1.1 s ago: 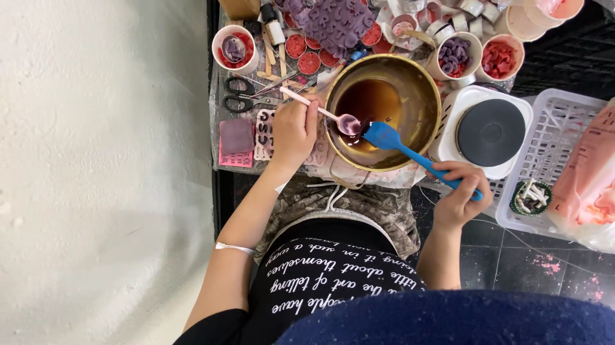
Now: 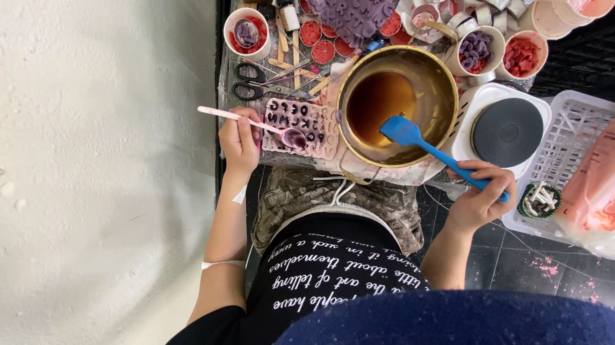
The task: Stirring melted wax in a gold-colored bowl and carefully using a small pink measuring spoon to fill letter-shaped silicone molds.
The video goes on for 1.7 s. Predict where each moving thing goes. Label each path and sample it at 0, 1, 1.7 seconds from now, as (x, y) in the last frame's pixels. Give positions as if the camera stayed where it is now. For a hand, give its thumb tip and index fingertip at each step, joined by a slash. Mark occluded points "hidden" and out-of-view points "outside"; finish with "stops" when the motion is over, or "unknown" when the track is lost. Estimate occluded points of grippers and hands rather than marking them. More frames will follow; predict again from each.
small pink measuring spoon: (256, 124) (292, 98) (334, 97)
left hand: (242, 115)/(256, 121) (284, 91)/(293, 93) (323, 83)/(331, 90)
right hand: (507, 177)/(479, 178) (524, 184)/(494, 182) (499, 178)/(471, 175)

